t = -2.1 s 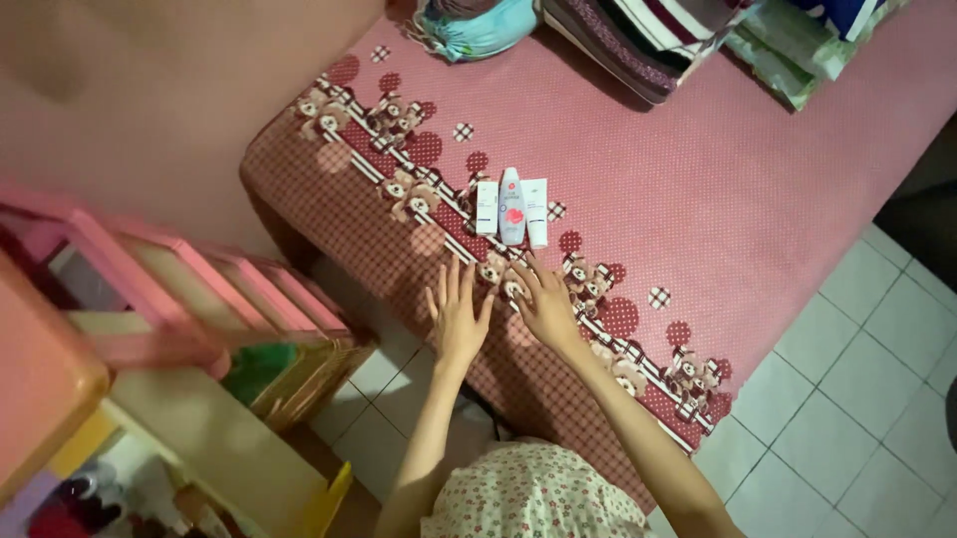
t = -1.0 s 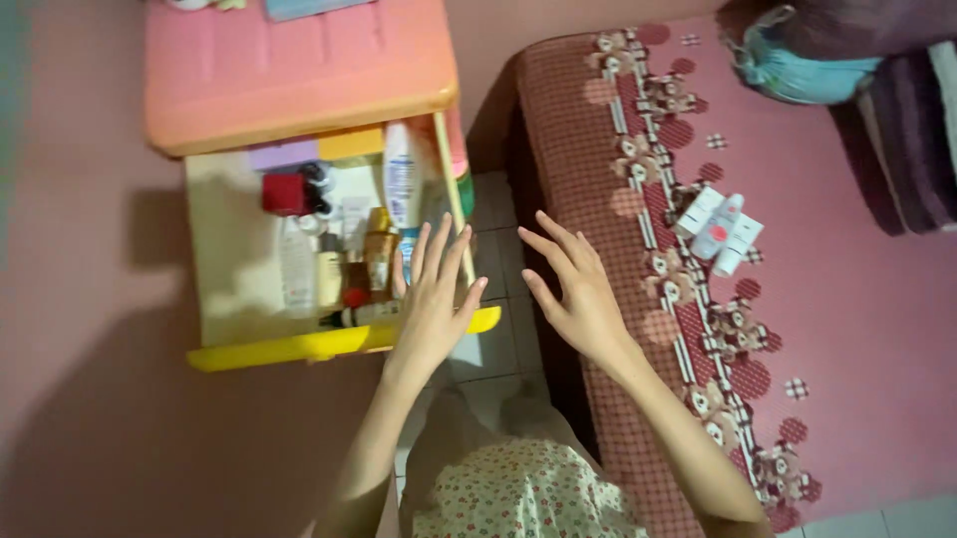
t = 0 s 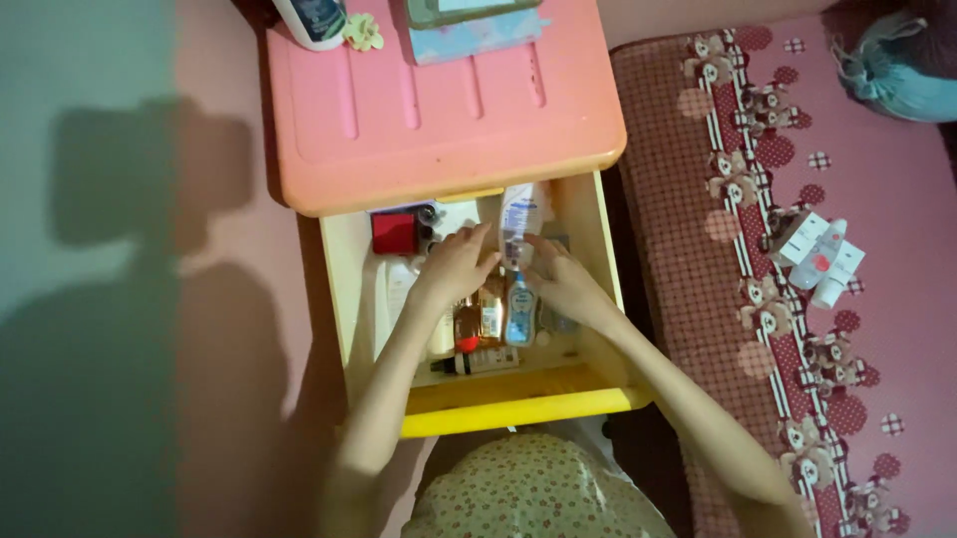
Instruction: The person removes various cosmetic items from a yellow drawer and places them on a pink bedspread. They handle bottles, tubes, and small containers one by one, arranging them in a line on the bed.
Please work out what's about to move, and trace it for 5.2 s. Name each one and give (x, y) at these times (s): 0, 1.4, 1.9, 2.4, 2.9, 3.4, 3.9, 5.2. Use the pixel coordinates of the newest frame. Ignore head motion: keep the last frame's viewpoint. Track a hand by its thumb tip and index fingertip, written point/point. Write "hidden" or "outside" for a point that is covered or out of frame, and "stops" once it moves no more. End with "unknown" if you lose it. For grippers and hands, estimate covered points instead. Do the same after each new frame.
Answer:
white and blue Marina lotion bottle: (520, 224) (530, 226) (527, 238) (523, 246) (517, 263) (510, 276) (482, 299) (637, 280)
left hand: (498, 262)/(490, 232) (512, 238)/(517, 230) (511, 237)/(508, 218) (517, 241)/(509, 237) (499, 272)/(491, 257) (487, 289)/(481, 268) (458, 318)/(450, 288) (644, 313)/(627, 271)
right hand: (519, 275)/(520, 237) (506, 238)/(535, 206) (525, 246)/(545, 230) (522, 246)/(535, 232) (528, 276)/(530, 250) (524, 294)/(523, 265) (499, 321)/(495, 288) (697, 314)/(688, 260)

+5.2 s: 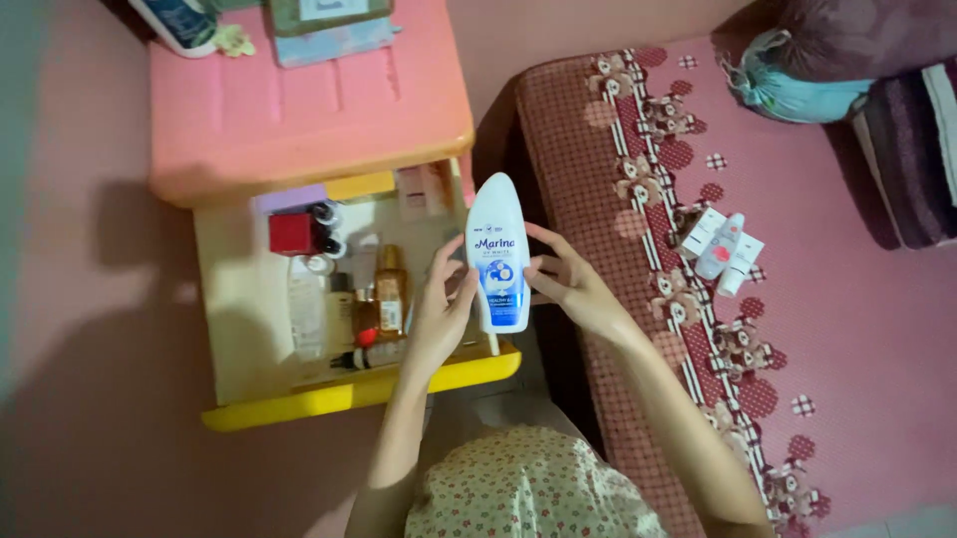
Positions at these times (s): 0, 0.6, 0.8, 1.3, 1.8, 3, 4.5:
white and blue Marina lotion bottle: (498, 254) (646, 268) (663, 269) (695, 231) (675, 212) (755, 280) (756, 270)
left hand: (477, 273)/(467, 238) (635, 289)/(626, 248) (648, 286)/(643, 251) (676, 241)/(670, 219) (663, 217)/(656, 204) (758, 277)/(762, 258) (748, 270)/(764, 245)
right hand: (526, 272)/(523, 226) (685, 291)/(689, 248) (703, 291)/(700, 257) (727, 245)/(723, 233) (696, 222)/(699, 219) (753, 299)/(759, 299) (760, 278)/(785, 274)

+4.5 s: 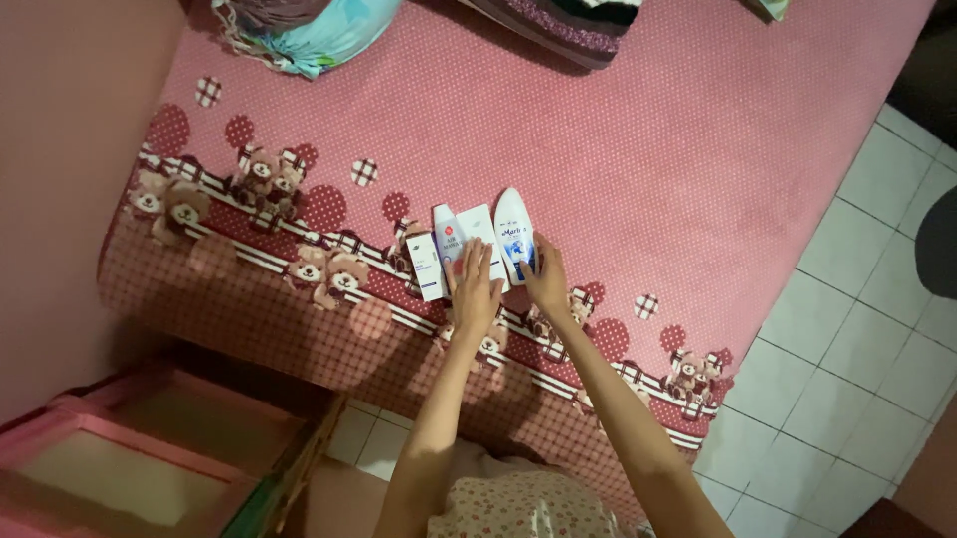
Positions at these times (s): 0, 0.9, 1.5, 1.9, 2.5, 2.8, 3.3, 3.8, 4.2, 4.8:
left hand: (502, 280)/(490, 245) (459, 304)/(429, 274) (470, 355)/(435, 329) (475, 406)/(438, 385) outside outside outside outside outside outside
right hand: (521, 262)/(536, 230) (515, 283)/(527, 248) (514, 330)/(522, 296) (520, 389)/(522, 355) outside/(498, 534) outside outside outside outside outside

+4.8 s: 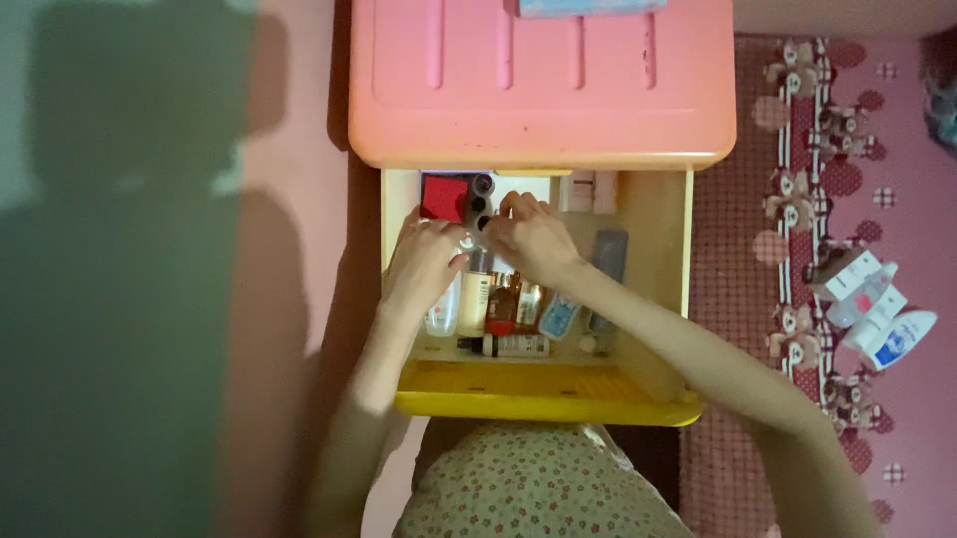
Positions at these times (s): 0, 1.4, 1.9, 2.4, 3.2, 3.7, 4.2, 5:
white-capped dropper bottle with red label: (467, 242) (474, 237) (484, 263) (491, 297) (488, 296) (520, 297) (694, 321) (897, 407)
left hand: (465, 258)/(467, 241) (464, 236)/(467, 245) (478, 271)/(478, 271) (483, 317)/(493, 277) (481, 309)/(483, 268) (514, 309)/(516, 264) (697, 337)/(707, 286) (900, 422)/(898, 384)
right hand: (496, 246)/(497, 241) (483, 235)/(485, 229) (489, 266)/(484, 255) (498, 282)/(493, 269) (493, 306)/(491, 264) (525, 306)/(520, 264) (698, 329)/(694, 282) (917, 426)/(916, 390)

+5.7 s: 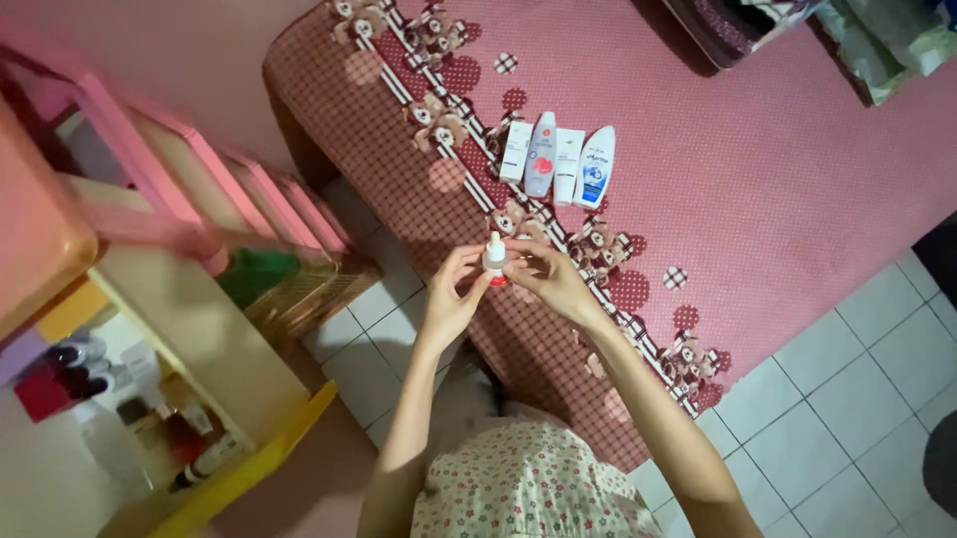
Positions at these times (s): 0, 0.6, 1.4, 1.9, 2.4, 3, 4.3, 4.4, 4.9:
white-capped dropper bottle with red label: (495, 262) (490, 159) (485, 142) stops
left hand: (493, 272)/(487, 245) (490, 164)/(485, 144) (485, 149)/(484, 132) (486, 158)/(480, 122) (477, 169)/(467, 143) (462, 232)/(451, 203) (48, 520)/(24, 500) (5, 533)/outside (24, 448)/(8, 441)
right hand: (505, 270)/(503, 237) (496, 167)/(496, 145) (485, 146)/(486, 132) (494, 152)/(495, 138) (497, 170)/(497, 157) (480, 228)/(478, 206) (83, 500)/(63, 480) (58, 507)/(45, 487) (87, 421)/(74, 405)

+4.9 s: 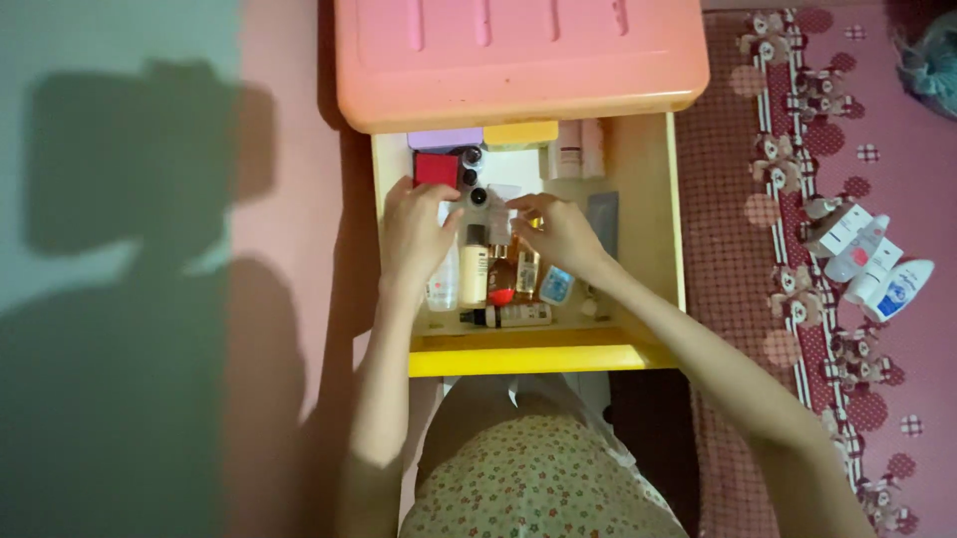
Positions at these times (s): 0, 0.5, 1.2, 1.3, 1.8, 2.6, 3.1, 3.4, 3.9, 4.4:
small black-capped bottle: (478, 196) (482, 195) (480, 197) (481, 197) (477, 198) (530, 268) (699, 273) (850, 302) (932, 314) (948, 236)
left hand: (461, 214)/(458, 200) (477, 208)/(478, 193) (475, 212)/(480, 195) (475, 210)/(478, 192) (470, 212)/(470, 190) (526, 283)/(528, 261) (694, 288)/(705, 259) (842, 319)/(859, 290) (930, 327)/(951, 304) (943, 244)/outside
right hand: (516, 226)/(508, 206) (498, 211)/(493, 189) (494, 212)/(485, 195) (494, 210)/(487, 194) (490, 215)/(484, 193) (535, 281)/(533, 257) (697, 287)/(700, 260) (844, 313)/(852, 284) (910, 326)/(925, 303) (936, 249)/(944, 228)

